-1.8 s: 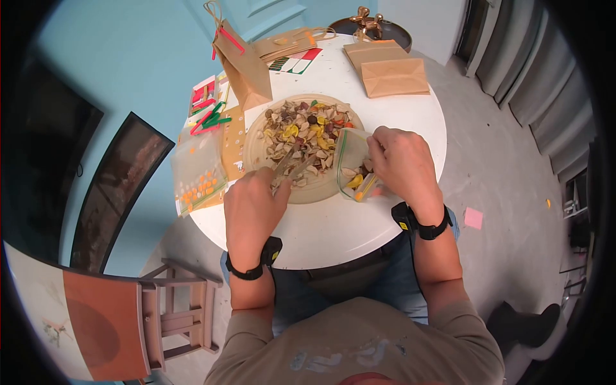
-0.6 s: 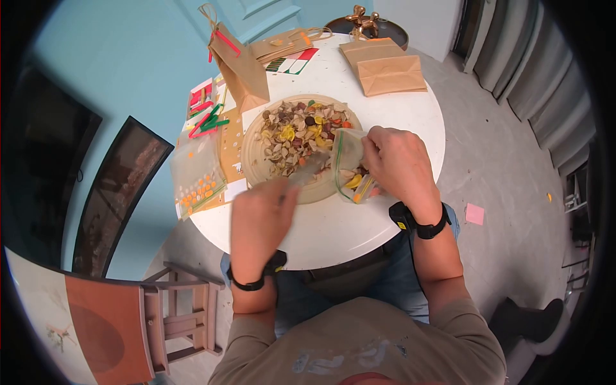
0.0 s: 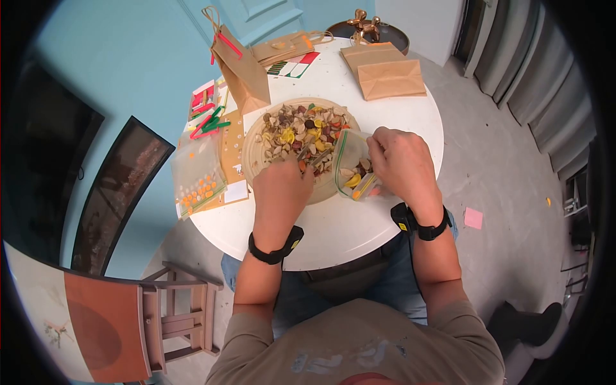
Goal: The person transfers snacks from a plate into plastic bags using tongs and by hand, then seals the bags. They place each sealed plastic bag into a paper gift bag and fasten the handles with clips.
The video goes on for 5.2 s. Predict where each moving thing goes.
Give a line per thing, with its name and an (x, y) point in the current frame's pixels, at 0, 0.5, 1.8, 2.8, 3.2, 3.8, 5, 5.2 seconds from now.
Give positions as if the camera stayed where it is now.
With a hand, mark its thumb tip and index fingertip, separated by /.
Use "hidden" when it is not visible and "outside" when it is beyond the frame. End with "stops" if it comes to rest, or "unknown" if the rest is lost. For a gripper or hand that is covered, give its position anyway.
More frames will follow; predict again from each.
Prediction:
metal tongs: (301, 157) (298, 160) (293, 170) (281, 168) (299, 166) (282, 164) (272, 159) (273, 159)
clear zip bag with green seal: (355, 166) (357, 166) (361, 164) (354, 165) (356, 165) (400, 136) (368, 155) (368, 155)
left hand: (309, 169)/(293, 173) (296, 173)/(284, 178) (309, 185)/(293, 186) (277, 176)/(269, 178) (286, 177)/(278, 178) (275, 188)/(261, 178) (267, 167)/(256, 172) (267, 168)/(259, 172)
right hand: (373, 140)/(382, 149) (373, 141)/(382, 150) (381, 137)/(388, 149) (370, 138)/(379, 148) (368, 139)/(374, 147) (429, 107)/(430, 116) (390, 122)/(395, 129) (389, 123)/(394, 130)

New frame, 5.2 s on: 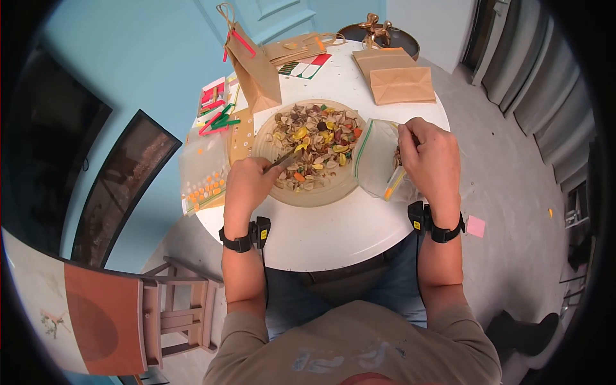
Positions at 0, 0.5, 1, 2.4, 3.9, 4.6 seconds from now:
metal tongs: (284, 159) (294, 164) (273, 179) (288, 157) (291, 173) (314, 144)
clear zip bag with green seal: (381, 160) (357, 168) (366, 162) (363, 161) (368, 161) (389, 151)
left hand: (278, 168)/(269, 171) (282, 178)/(272, 176) (277, 202)/(263, 192) (279, 169)/(270, 168) (286, 183)/(278, 187) (309, 159)/(292, 156)
right hand: (403, 129)/(407, 136) (369, 137)/(376, 145) (385, 131)/(391, 142) (382, 132)/(388, 142) (388, 131)/(393, 142) (416, 123)/(418, 132)

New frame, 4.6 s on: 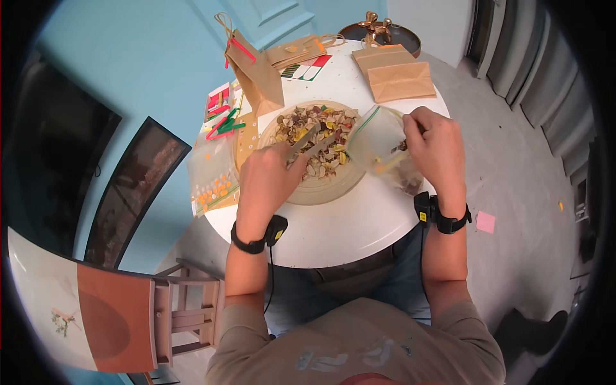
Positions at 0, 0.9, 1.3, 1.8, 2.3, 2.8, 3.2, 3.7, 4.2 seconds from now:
metal tongs: (310, 144) (290, 155) (284, 164) (286, 164) (300, 155) (281, 164) (272, 165) (282, 164) (278, 159)
clear zip bag with green seal: (382, 147) (397, 145) (388, 146) (375, 148) (359, 155) (367, 153) stops
left hand: (305, 159)/(290, 156) (288, 166)/(274, 170) (281, 170)/(268, 175) (282, 171)/(272, 178) (294, 169)/(280, 164) (278, 176)/(263, 179) (267, 174)/(257, 181) (282, 170)/(272, 175) (272, 171)/(265, 176)
right hand: (407, 119)/(411, 127) (425, 115)/(427, 124) (415, 117)/(417, 123) (399, 121)/(403, 127) (378, 129)/(386, 139) (388, 126)/(394, 137) stops

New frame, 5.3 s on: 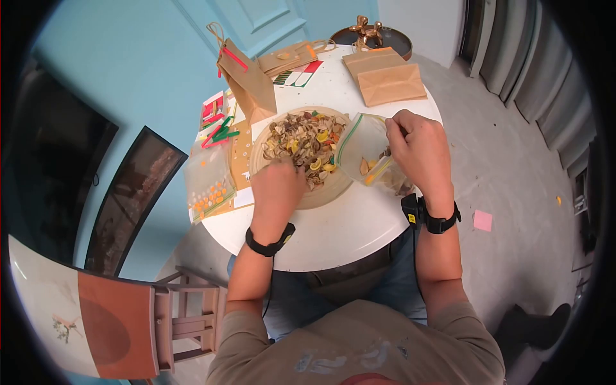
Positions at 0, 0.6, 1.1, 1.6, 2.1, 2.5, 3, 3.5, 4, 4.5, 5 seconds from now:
metal tongs: (292, 160) (287, 167) (286, 167) (288, 156) (271, 174) (277, 180) (278, 173) (288, 164) (279, 166) (264, 175) (287, 177)
clear zip bag with green seal: (370, 152) (367, 154) (367, 153) (360, 155) (362, 155) (359, 156) (358, 156) (356, 157) (383, 146) (374, 148) (364, 154)
left hand: (304, 170)/(289, 172) (292, 174)/(277, 179) (284, 175)/(275, 181) (280, 171)/(270, 170) (271, 187)/(259, 183) (272, 187)/(262, 191) (274, 180)/(267, 184) (280, 177)/(269, 176) (276, 180)/(264, 176) (260, 187)/(249, 188) (297, 187)/(283, 189)
right hand: (391, 123)/(397, 133) (387, 123)/(394, 135) (388, 124)/(394, 136) (383, 127)/(388, 137) (386, 126)/(391, 137) (381, 128)/(387, 137) (381, 127)/(386, 137) (378, 128)/(383, 137) (406, 114)/(410, 124) (399, 114)/(404, 123) (387, 121)/(392, 128)

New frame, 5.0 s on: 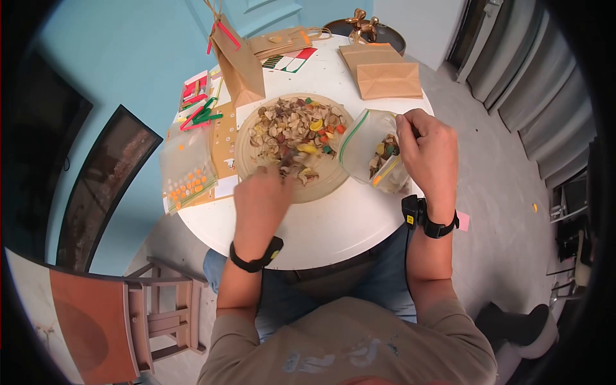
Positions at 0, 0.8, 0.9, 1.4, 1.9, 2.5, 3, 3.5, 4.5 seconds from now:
metal tongs: (280, 167) (296, 128) (291, 129) (294, 141) (290, 145) (294, 152) (246, 151) (261, 152) (264, 145)
clear zip bag with green seal: (373, 149) (389, 146) (389, 147) (390, 149) (395, 148) (359, 158) stops
left hand: (290, 180)/(275, 181) (303, 138)/(284, 139) (294, 142)/(274, 144) (308, 160)/(296, 156) (289, 154)/(277, 157) (291, 169)/(274, 164) (240, 166)/(230, 172) (258, 158)/(244, 165) (258, 158)/(248, 162)
right hand: (402, 118)/(405, 126) (422, 115)/(424, 123) (424, 115)/(425, 124) (424, 116)/(425, 124) (428, 117)/(429, 124) (379, 124)/(384, 135) stops

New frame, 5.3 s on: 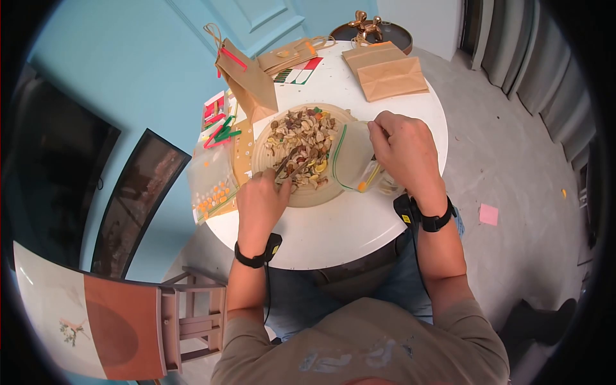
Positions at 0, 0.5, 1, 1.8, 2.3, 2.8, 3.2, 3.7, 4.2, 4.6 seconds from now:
metal tongs: (286, 165) (292, 165) (276, 162) (282, 165) (279, 166) (271, 159) (293, 170) (286, 158) (296, 162) (278, 156)
left hand: (288, 181)/(274, 180) (288, 173)/(281, 179) (267, 175)/(262, 180) (278, 182)/(267, 181) (275, 174)/(266, 179) (263, 174)/(259, 179) (290, 186)/(277, 180) (288, 168)/(276, 175) (289, 174)/(280, 180) (272, 169)/(265, 174)

